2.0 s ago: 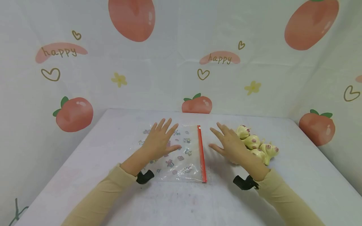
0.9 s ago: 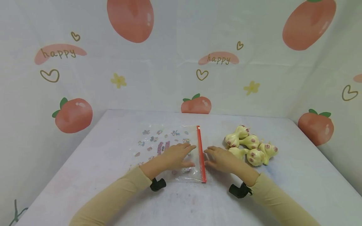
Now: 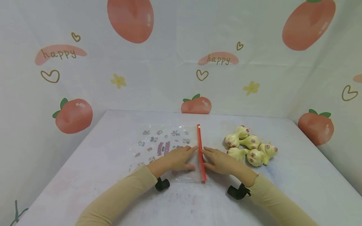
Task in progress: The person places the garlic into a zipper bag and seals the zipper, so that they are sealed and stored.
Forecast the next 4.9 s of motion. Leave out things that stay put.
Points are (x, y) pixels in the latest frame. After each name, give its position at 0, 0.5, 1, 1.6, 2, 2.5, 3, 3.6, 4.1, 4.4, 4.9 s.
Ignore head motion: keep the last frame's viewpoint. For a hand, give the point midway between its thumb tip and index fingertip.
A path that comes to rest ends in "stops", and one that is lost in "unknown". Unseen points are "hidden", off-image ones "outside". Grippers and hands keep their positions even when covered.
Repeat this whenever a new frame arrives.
left hand: (196, 159) (196, 158) (194, 157) (187, 149) (183, 144) stops
right hand: (201, 159) (197, 161) (197, 161) (199, 163) (199, 164) (199, 164) (200, 161) (203, 153) (214, 148) (220, 148) (226, 152)

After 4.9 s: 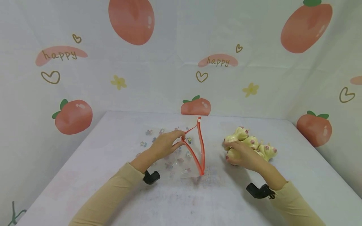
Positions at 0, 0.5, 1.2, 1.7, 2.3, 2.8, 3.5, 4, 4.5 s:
garlic bulb: (233, 156) (233, 155) (232, 155) (232, 152) (229, 147) (226, 144) (218, 142) (213, 143) (210, 143)
right hand: (226, 153) (229, 156) (229, 157) (228, 153) (224, 148) (220, 145) (213, 144) (208, 144) (204, 145)

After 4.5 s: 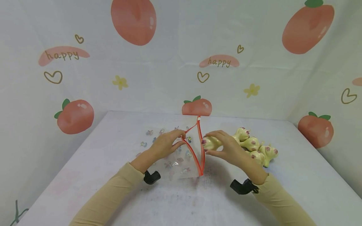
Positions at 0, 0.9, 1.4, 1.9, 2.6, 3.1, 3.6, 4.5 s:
clear zipper bag with red seal: (171, 154) (172, 155) (173, 155) (176, 155) (179, 153) stops
garlic bulb: (210, 144) (201, 146) (200, 147) (199, 148) (199, 149) (186, 154) stops
right hand: (205, 145) (195, 148) (194, 149) (192, 149) (193, 149) (195, 148) (204, 145) (229, 140)

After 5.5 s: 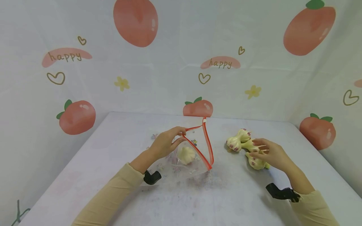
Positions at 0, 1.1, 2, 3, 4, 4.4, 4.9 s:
garlic bulb: (257, 161) (257, 161) (254, 158) (244, 151) (230, 148) (226, 147) (217, 147)
right hand: (251, 148) (250, 157) (248, 154) (241, 148) (227, 146) (222, 145) (213, 147)

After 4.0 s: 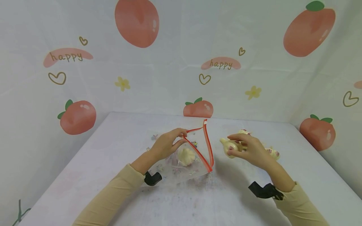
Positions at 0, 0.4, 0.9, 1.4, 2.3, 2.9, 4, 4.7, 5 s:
garlic bulb: (231, 148) (226, 148) (217, 148) (211, 149) (205, 150) (202, 151) (197, 155) (191, 158) (191, 158)
left hand: (185, 140) (185, 140) (185, 139) (186, 139) (187, 139) (187, 139) (190, 133) stops
right hand: (227, 147) (223, 146) (214, 147) (208, 148) (201, 149) (196, 151) (193, 152) (203, 147) (211, 145)

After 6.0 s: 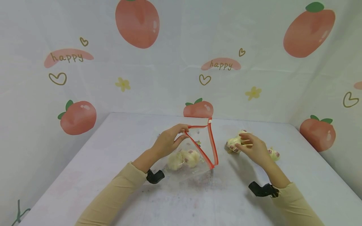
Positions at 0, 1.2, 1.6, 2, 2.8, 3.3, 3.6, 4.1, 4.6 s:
garlic bulb: (234, 145) (233, 145) (233, 144) (234, 143) (236, 139) (236, 137) (235, 137) (233, 136) (226, 137)
right hand: (238, 140) (233, 144) (233, 143) (234, 143) (236, 139) (237, 136) (235, 136) (234, 136) (227, 138)

